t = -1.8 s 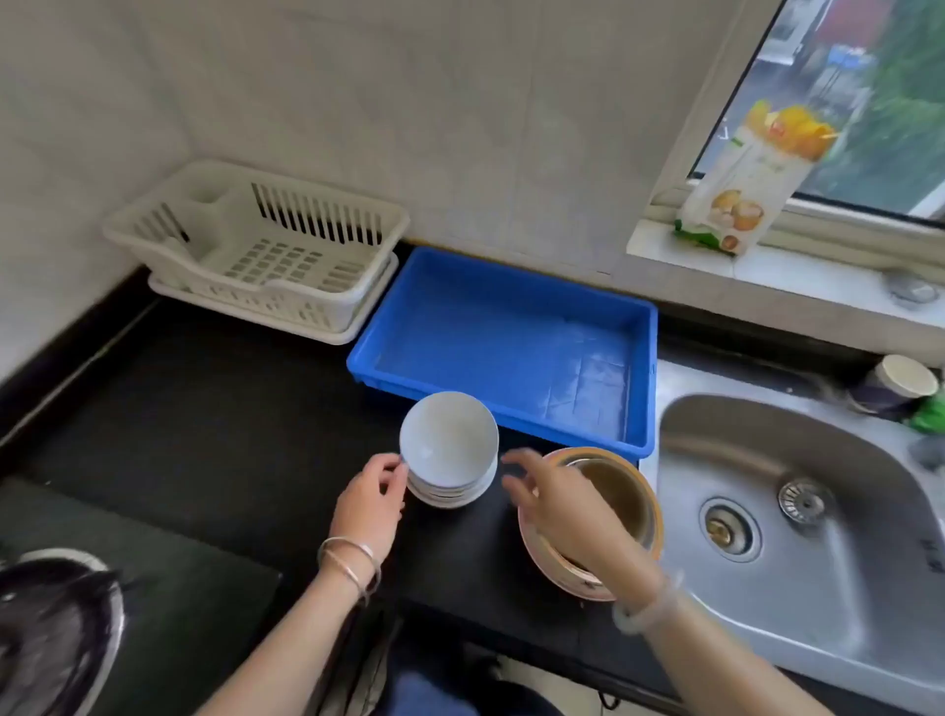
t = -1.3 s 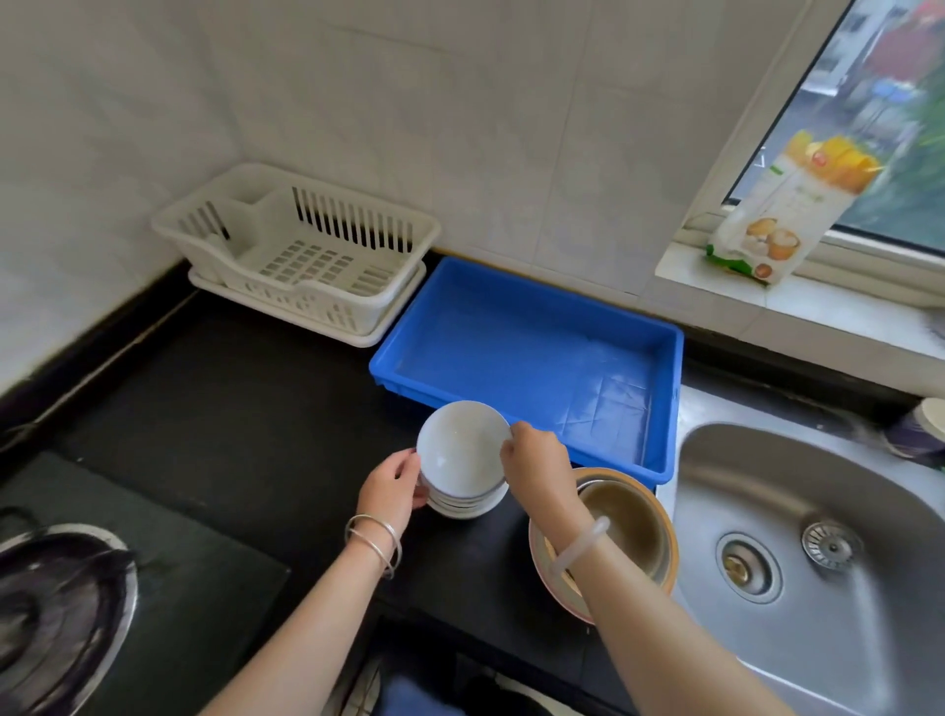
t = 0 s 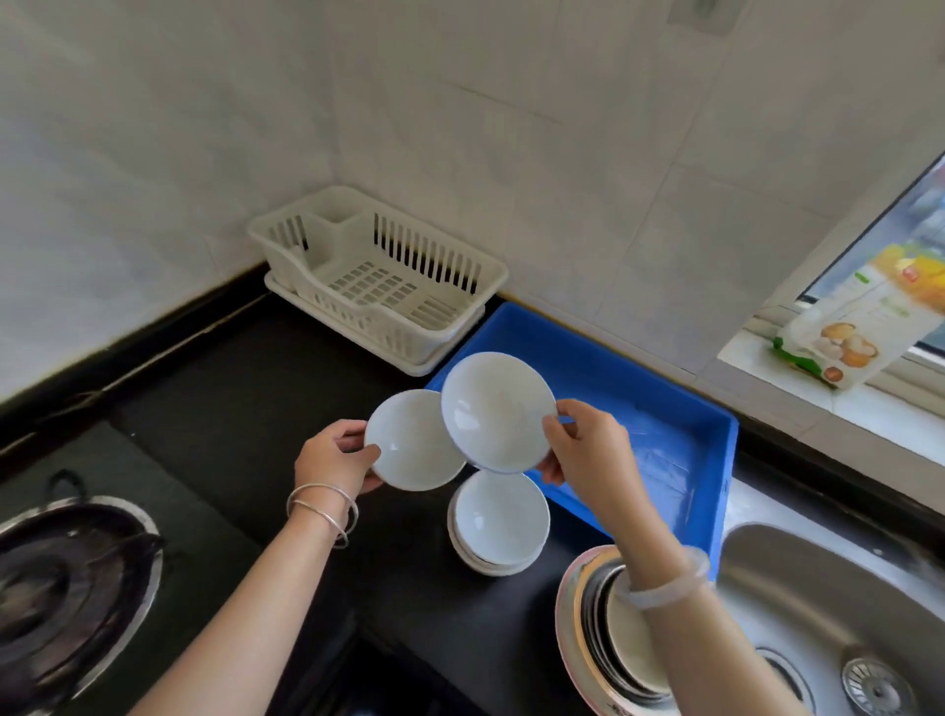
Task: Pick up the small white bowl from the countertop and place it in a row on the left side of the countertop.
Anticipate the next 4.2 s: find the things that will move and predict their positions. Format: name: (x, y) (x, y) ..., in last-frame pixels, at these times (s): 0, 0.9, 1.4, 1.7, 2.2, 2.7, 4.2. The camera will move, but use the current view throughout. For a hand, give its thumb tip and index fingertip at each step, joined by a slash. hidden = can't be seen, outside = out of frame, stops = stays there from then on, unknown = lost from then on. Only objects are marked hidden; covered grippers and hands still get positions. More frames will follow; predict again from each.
small white bowl: (499, 412) (274, 333) (264, 334) (263, 333) (243, 316) (235, 310) (235, 310)
small white bowl: (415, 440) (195, 373) (190, 368) (189, 369) (173, 353) stops
left hand: (378, 447)/(376, 423) (172, 396)/(154, 386) (167, 392)/(151, 382) (176, 392)/(167, 395) (169, 376)/(158, 378) (165, 370)/(155, 375) (458, 495)/(454, 476)
right hand: (555, 420)/(537, 420) (304, 331)/(304, 332) (295, 334)/(294, 336) (286, 339)/(294, 338) (265, 325)/(272, 325) (255, 320)/(263, 319) (532, 492)/(534, 497)

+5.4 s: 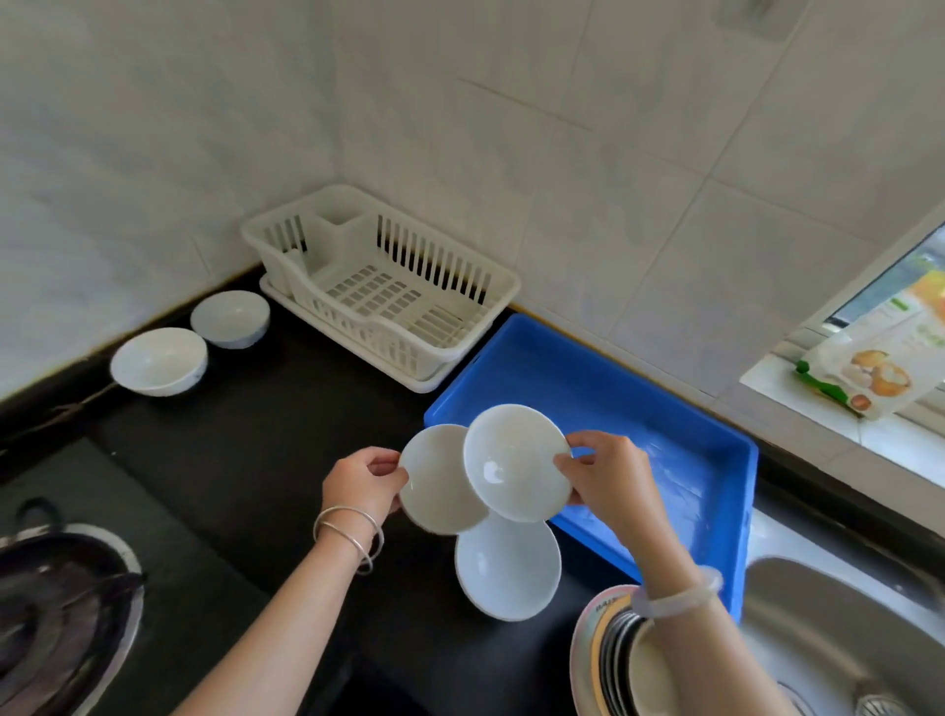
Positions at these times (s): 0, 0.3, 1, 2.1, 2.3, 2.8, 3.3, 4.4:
small white bowl: (518, 462) (406, 418) (299, 368) (287, 360) (282, 354) stops
small white bowl: (442, 480) (326, 447) (212, 412) (210, 404) stops
left hand: (404, 468)/(404, 452) (283, 457)/(280, 442) (180, 437)/(171, 429) (195, 431)/(188, 436) (195, 429)/(188, 436) (198, 432)/(186, 433) (262, 459)/(253, 447) (463, 570)/(460, 550)
right hand: (565, 459)/(550, 453) (448, 410)/(443, 400) (333, 375)/(337, 365) (315, 369)/(324, 369) (309, 363)/(319, 363) (307, 355)/(316, 362) (359, 382)/(348, 393) (563, 531)/(566, 536)

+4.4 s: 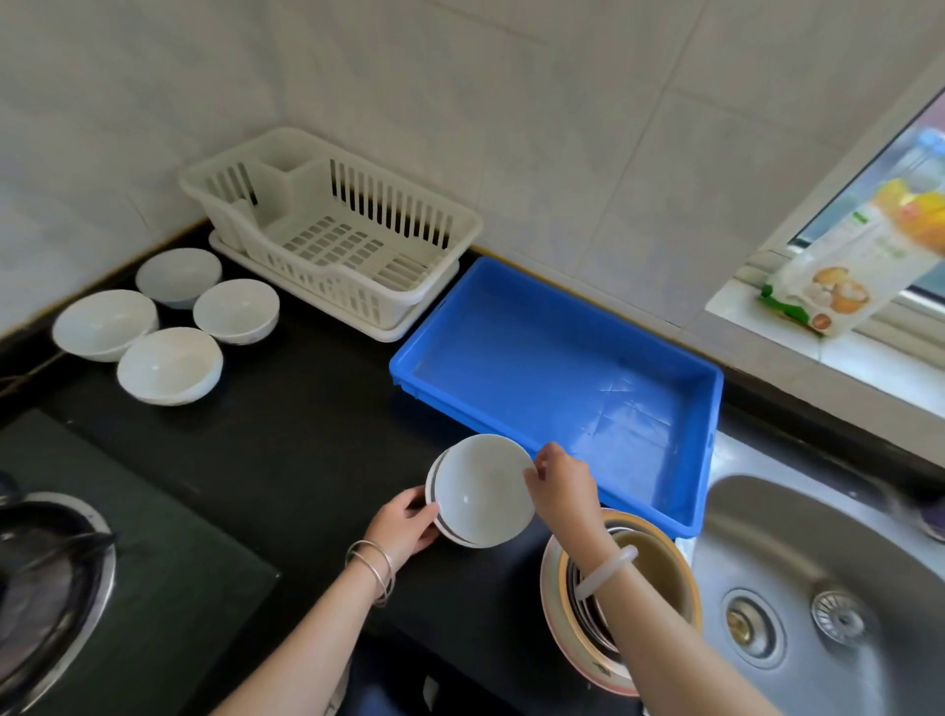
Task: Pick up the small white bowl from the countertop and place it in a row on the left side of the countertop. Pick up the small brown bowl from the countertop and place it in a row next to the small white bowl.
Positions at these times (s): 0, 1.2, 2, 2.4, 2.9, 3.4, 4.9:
small white bowl: (486, 489) (325, 357) (306, 347) stops
wider white bowl: (434, 499) (231, 417) stops
small brown bowl: (654, 579) hidden hidden hidden hidden (637, 594) (712, 579)
left hand: (437, 508)/(435, 490) (195, 450)/(193, 443) (202, 444)/(199, 437) (198, 444)/(195, 443) (309, 477)/(311, 465) (572, 540)/(569, 524) (593, 538)/(600, 543)
right hand: (533, 464)/(536, 468) (357, 361)/(361, 351) (335, 358)/(341, 351) (336, 350)/(342, 353) (385, 377)/(377, 383) (654, 521)/(649, 518) (740, 571)/(737, 566)

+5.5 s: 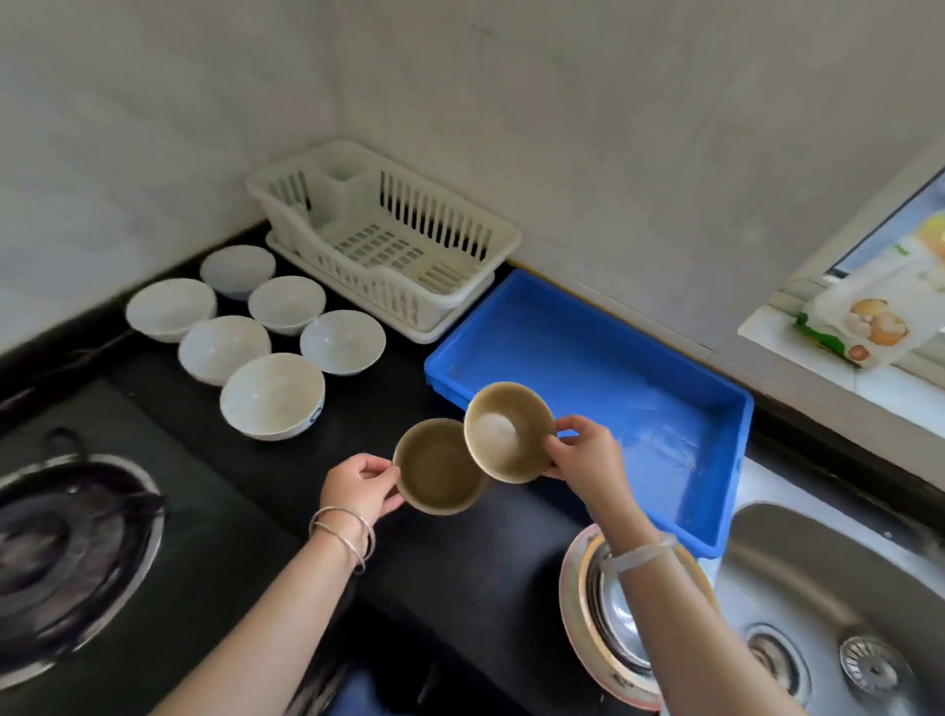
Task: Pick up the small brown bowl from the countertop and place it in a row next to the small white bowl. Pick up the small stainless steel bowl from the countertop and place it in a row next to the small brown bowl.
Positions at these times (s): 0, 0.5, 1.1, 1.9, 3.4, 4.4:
small brown bowl: (509, 431) (394, 399) (381, 393) stops
small brown bowl: (439, 466) (336, 457) (336, 458) (328, 453) stops
small stainless steel bowl: (623, 617) (623, 617) (623, 617) (623, 617) (703, 602) (610, 499)
small stainless steel bowl: hidden hidden hidden hidden (626, 607) (516, 523)
left hand: (397, 470)/(398, 470) (294, 471)/(293, 468) (292, 471)/(292, 468) (346, 459)/(347, 446) (611, 563)/(615, 551) (473, 511)/(476, 498)
right hand: (550, 438)/(545, 433) (433, 406)/(430, 401) (416, 402)/(417, 394) (481, 412)/(470, 422) (751, 623)/(757, 634) (646, 505)/(647, 507)

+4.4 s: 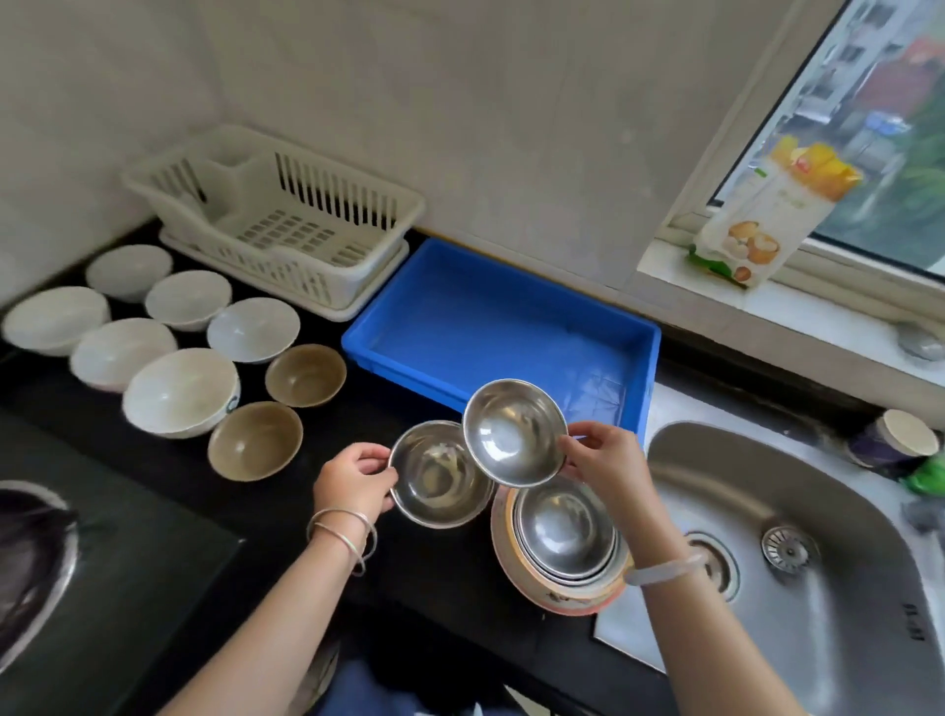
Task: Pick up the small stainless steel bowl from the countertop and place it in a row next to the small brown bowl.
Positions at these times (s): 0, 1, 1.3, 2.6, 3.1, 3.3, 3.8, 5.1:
small stainless steel bowl: (515, 433) (372, 413) stops
small stainless steel bowl: (440, 474) (327, 492) (322, 495) stops
small stainless steel bowl: (564, 527) (564, 527) (564, 527) (564, 527) (574, 528) (574, 530) (575, 531) (628, 522)
left hand: (395, 469)/(394, 455) (278, 503)/(272, 491) (273, 504)/(267, 493) (526, 507)/(518, 474) (521, 511)/(519, 472) (521, 511)/(517, 474) (520, 507)/(516, 480) (526, 491)/(527, 482)
right hand: (555, 434)/(556, 436) (412, 416)/(412, 413) (404, 413)/(407, 409) (593, 533)/(630, 514) (618, 534)/(618, 524) (624, 537)/(626, 528) (620, 539)/(625, 519) (664, 530)/(653, 535)

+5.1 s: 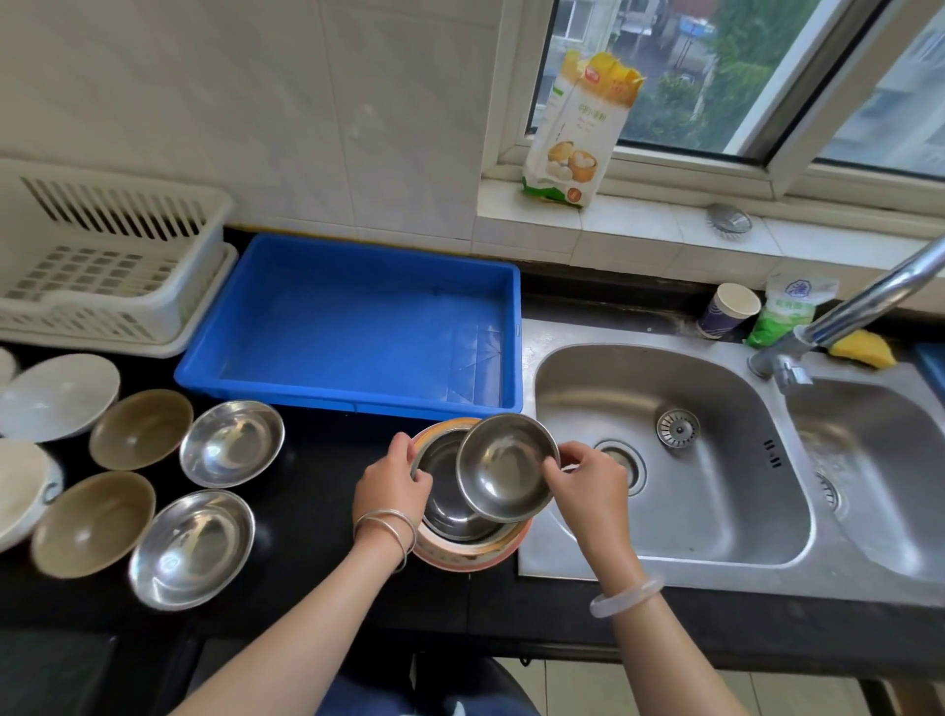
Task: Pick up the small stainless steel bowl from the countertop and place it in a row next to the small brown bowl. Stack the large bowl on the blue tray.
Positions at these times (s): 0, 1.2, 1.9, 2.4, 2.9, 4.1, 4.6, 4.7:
small stainless steel bowl: (508, 466) (331, 438) (329, 453) (325, 451) stops
small stainless steel bowl: (453, 499) (316, 554) (309, 564) (306, 561) (292, 553) stops
large orange-rimmed bowl: (465, 493) (465, 493) (465, 493) (465, 493) (465, 493) (444, 496) (485, 474) (512, 479)
left hand: (418, 468)/(415, 459) (255, 567)/(253, 568) (249, 579)/(250, 583) (247, 580)/(248, 585) (239, 543)/(244, 535) (381, 478)/(395, 468) (419, 443)/(432, 434) (446, 445)/(459, 437)
right hand: (550, 460)/(542, 467) (380, 425)/(379, 435) (376, 431)/(376, 435) (380, 431)/(374, 437) (423, 408)/(412, 410) (503, 485)/(497, 487) (553, 480)/(544, 483) (583, 487)/(574, 490)

